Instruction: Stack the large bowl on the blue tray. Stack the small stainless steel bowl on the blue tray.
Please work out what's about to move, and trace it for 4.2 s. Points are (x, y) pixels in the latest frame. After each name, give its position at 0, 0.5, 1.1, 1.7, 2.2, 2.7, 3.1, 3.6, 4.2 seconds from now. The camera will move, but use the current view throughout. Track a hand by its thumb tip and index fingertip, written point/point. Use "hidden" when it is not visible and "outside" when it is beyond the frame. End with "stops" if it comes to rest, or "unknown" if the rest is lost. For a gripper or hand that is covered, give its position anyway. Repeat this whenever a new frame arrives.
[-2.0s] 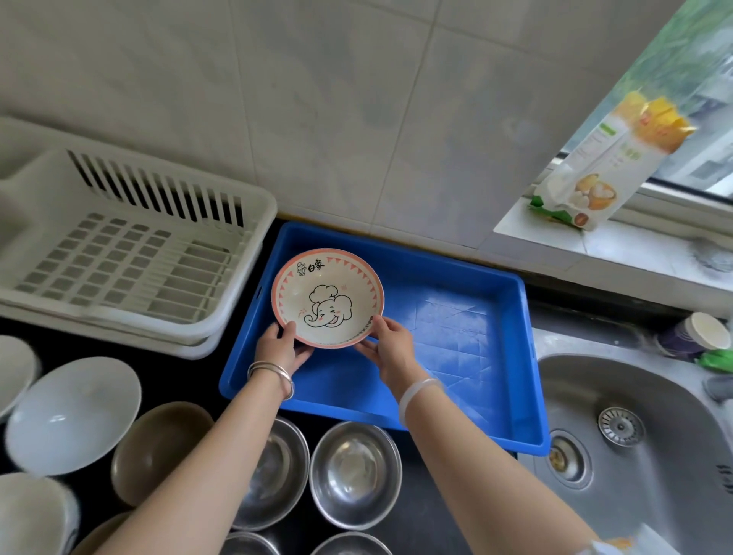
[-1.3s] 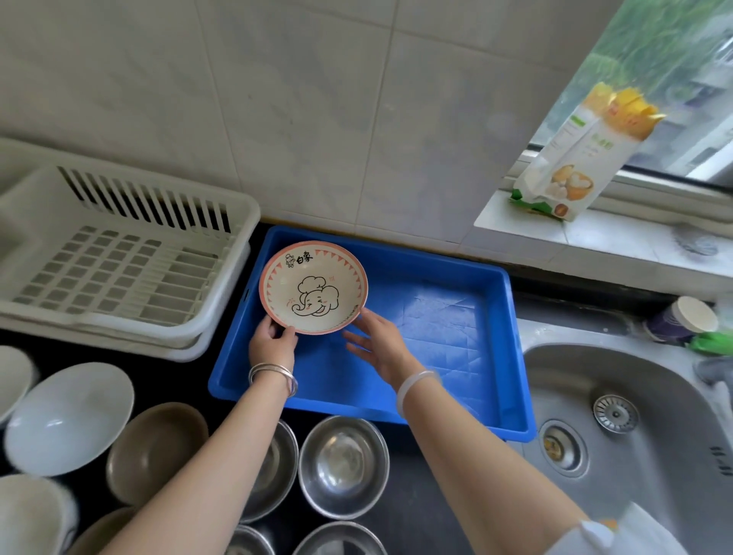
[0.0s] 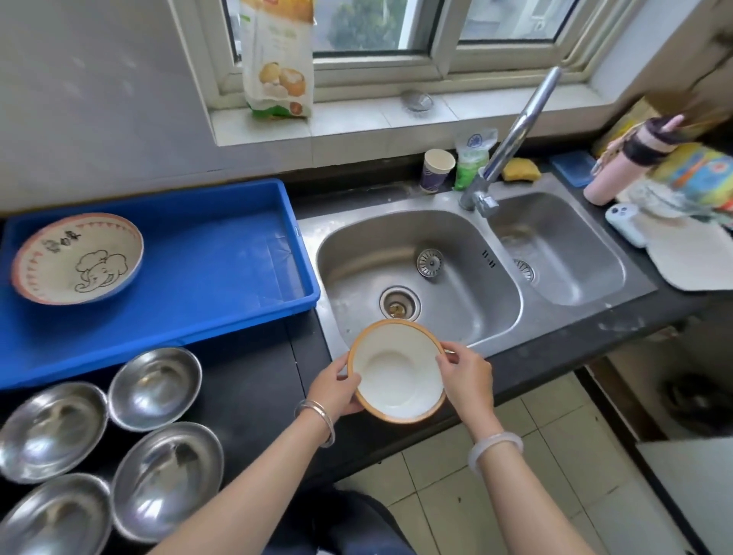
orange-rimmed large bowl: (396, 371) (280, 314) (71, 248) stops
small stainless steel bowl: (155, 388) (155, 388) (155, 388) (155, 388) (155, 388) (155, 388) (150, 388) (169, 380) (182, 407)
small stainless steel bowl: (167, 481) (167, 481) (167, 481) (167, 481) (167, 481) (167, 481) (167, 481) (192, 462) (179, 443)
left hand: (360, 374)/(358, 348) (224, 322)/(231, 320) (17, 279)/(28, 273) (30, 276)/(22, 274) (25, 282)/(12, 275) (95, 401)/(93, 393) (132, 461)/(137, 441) (135, 448)/(145, 436) (135, 418)/(147, 409)
right hand: (439, 355)/(437, 345) (327, 295)/(321, 287) (120, 226)/(113, 222) (122, 229)/(112, 235) (113, 230)/(102, 234) (164, 302)/(147, 309) (193, 374)/(193, 373) (221, 363)/(207, 369) (228, 376)/(219, 381)

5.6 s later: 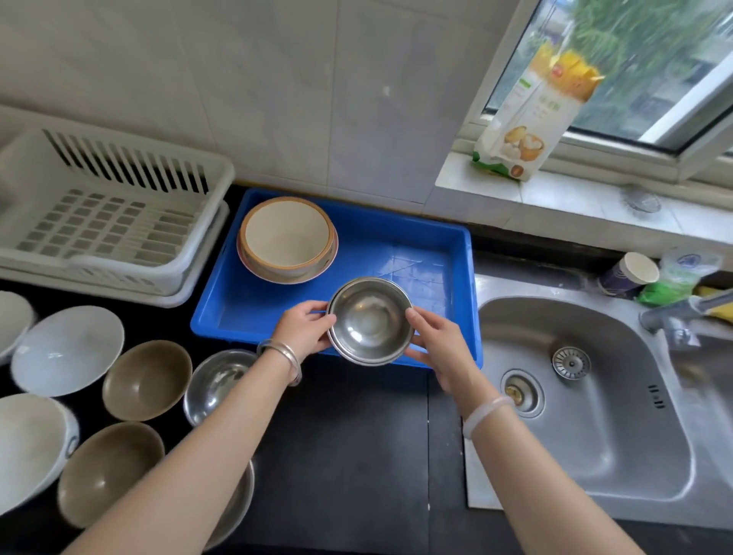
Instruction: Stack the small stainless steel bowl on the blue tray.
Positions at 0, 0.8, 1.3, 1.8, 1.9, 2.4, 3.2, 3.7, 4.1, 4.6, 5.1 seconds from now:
small stainless steel bowl: (371, 320) (379, 269) (374, 246) stops
small stainless steel bowl: (362, 362) (378, 302) (375, 276) (378, 271) stops
small stainless steel bowl: (218, 383) (218, 383) (218, 383) (218, 383) (218, 383) (218, 383) (250, 389) (310, 382) (315, 373) (307, 437) hidden
small stainless steel bowl: (233, 503) (233, 503) (233, 503) (233, 503) (233, 503) (233, 503) (222, 485) (248, 450) (230, 429) (285, 392) (310, 367)
left hand: (333, 316)/(333, 304) (354, 271)/(356, 273) (352, 256)/(356, 258) (353, 259)/(353, 260) (351, 266)/(348, 268) (282, 370)/(282, 358) (192, 440)/(204, 426) (208, 427)/(220, 423) (184, 406)/(196, 398) (238, 390)/(237, 393) (266, 368)/(259, 372)
right hand: (406, 308)/(397, 308) (407, 272)/(400, 272) (402, 255)/(394, 255) (407, 253)/(396, 258) (410, 257)/(400, 262) (330, 342)/(321, 352) (292, 390)/(279, 392) (350, 389)/(335, 390) (354, 381)/(337, 380) (321, 393)/(310, 400) (353, 356)/(330, 372)

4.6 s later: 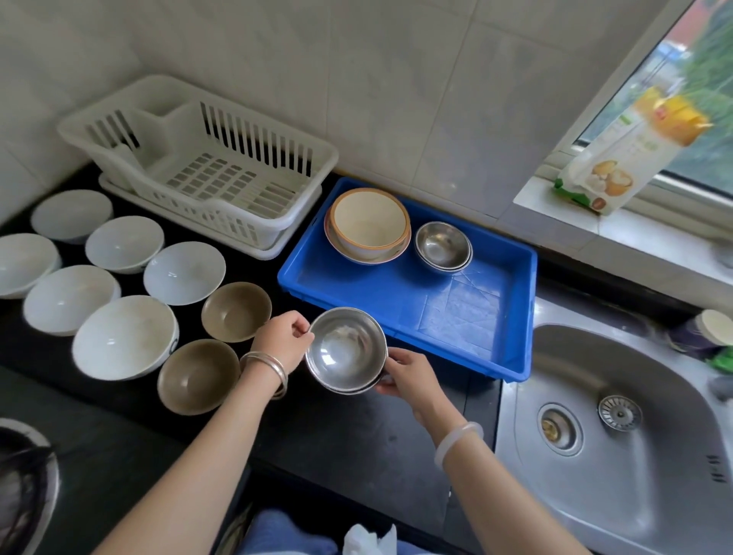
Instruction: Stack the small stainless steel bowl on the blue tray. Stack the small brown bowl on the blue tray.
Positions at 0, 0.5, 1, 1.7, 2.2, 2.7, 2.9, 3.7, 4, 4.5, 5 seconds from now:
small stainless steel bowl: (357, 390) hidden hidden (446, 268) (441, 267) (449, 261) (449, 261) hidden hidden hidden hidden
small stainless steel bowl: (346, 348) (373, 331) (447, 274) (453, 238) (447, 240) stops
small brown bowl: (236, 311) (236, 311) (236, 311) (236, 311) (236, 311) (236, 311) (236, 311) (238, 310) (236, 321) (236, 364) (256, 339)
small brown bowl: (198, 377) (198, 377) (198, 377) (198, 377) (198, 377) (198, 377) (198, 377) (212, 377) (239, 378) (253, 397) hidden
left hand: (309, 335)/(309, 336) (336, 322)/(332, 322) (417, 267)/(416, 261) (429, 241)/(426, 234) (433, 250)/(415, 227) (410, 268)/(405, 259) (335, 302)/(335, 290) (190, 410)/(167, 392) (208, 398)/(197, 378) (206, 384)/(207, 375) (229, 359)/(228, 341)
right hand: (375, 359)/(366, 360) (411, 333)/(389, 340) (480, 276)/(466, 282) (482, 251)/(464, 249) (471, 245)/(473, 239) (468, 259)/(457, 256) (393, 295)/(379, 297) (268, 313)/(272, 299) (272, 316)/(273, 299) (269, 354)/(265, 337) (289, 335)/(287, 320)

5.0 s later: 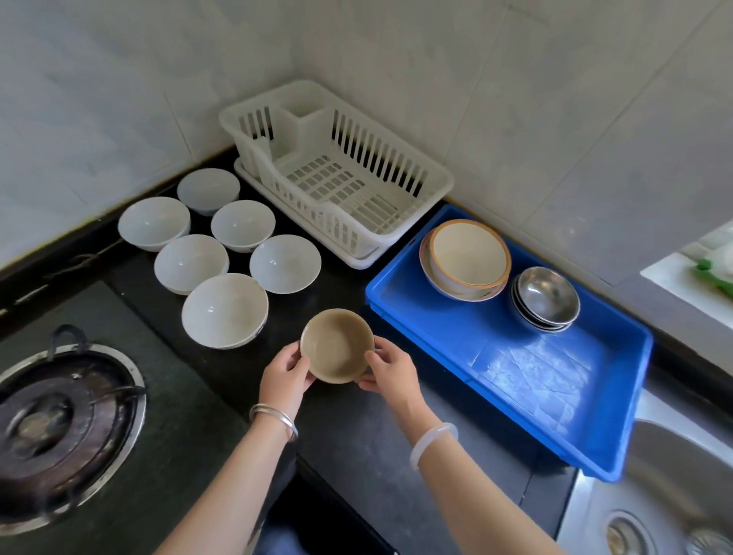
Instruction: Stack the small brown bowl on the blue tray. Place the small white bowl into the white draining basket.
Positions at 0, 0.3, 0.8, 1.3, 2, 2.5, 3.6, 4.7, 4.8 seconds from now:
small brown bowl: (337, 346) (446, 324) (583, 367) (594, 354) (604, 338) stops
small white bowl: (285, 263) (285, 263) (285, 263) (285, 263) (285, 263) (285, 263) (291, 264) (230, 308) (231, 308)
white bowl with printed side: (225, 310) (225, 310) (225, 310) hidden hidden hidden (234, 312) (202, 309) (202, 311)
left hand: (308, 357)/(311, 339) (417, 327)/(423, 315) (555, 367)/(550, 358) (571, 357)/(568, 346) (580, 348)/(584, 340) (549, 354)/(549, 347) (219, 337)/(191, 312) (198, 325)/(199, 314) (203, 327)/(201, 314)
right hand: (366, 351)/(366, 334) (474, 341)/(468, 323) (598, 400)/(595, 385) (594, 383)/(599, 372) (604, 364)/(606, 353) (594, 381)/(587, 370) (301, 284)/(306, 282) (269, 299)/(260, 307) (268, 300)/(261, 307)

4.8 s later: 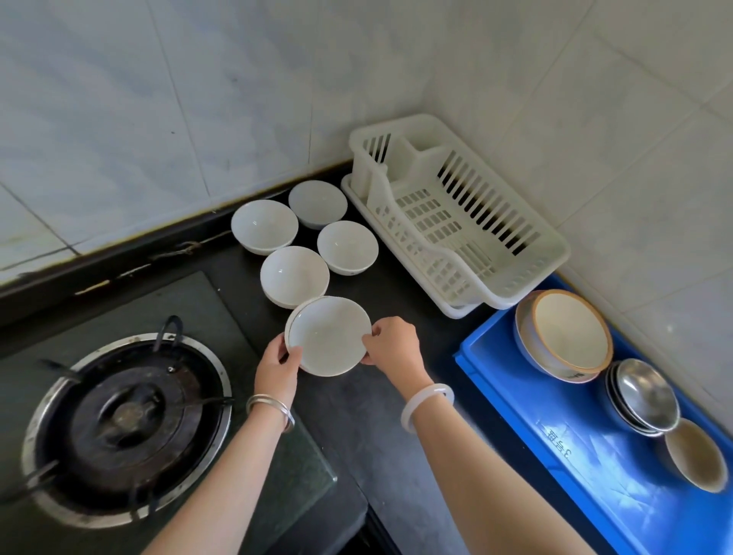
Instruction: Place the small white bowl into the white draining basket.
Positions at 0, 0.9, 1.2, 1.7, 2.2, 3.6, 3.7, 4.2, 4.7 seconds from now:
small white bowl: (330, 335) (369, 307) (444, 213) (456, 194) (443, 190) stops
white bowl with printed side: (290, 326) (399, 271) (438, 251) (450, 220) (436, 214) stops
small white bowl: (348, 247) (348, 247) (348, 247) (348, 247) (348, 247) (348, 247) (348, 247) (349, 247) (308, 260)
small white bowl: (294, 276) (294, 276) (294, 276) (294, 276) (294, 276) (294, 276) (294, 276) (293, 282) (283, 298)
left hand: (298, 348)/(294, 332) (337, 314)/(336, 292) (412, 216)/(410, 201) (431, 187)/(433, 179) (419, 189)/(419, 182) (335, 258)/(328, 240) (309, 276)/(295, 254) (279, 298)/(263, 282) (257, 284)/(263, 275)
right hand: (371, 337)/(365, 344) (400, 318)/(396, 299) (476, 229)/(473, 218) (474, 212)/(472, 211) (462, 208)/(460, 207) (393, 248)/(384, 251) (378, 259)/(377, 259) (366, 267)/(366, 261) (337, 265)/(332, 263)

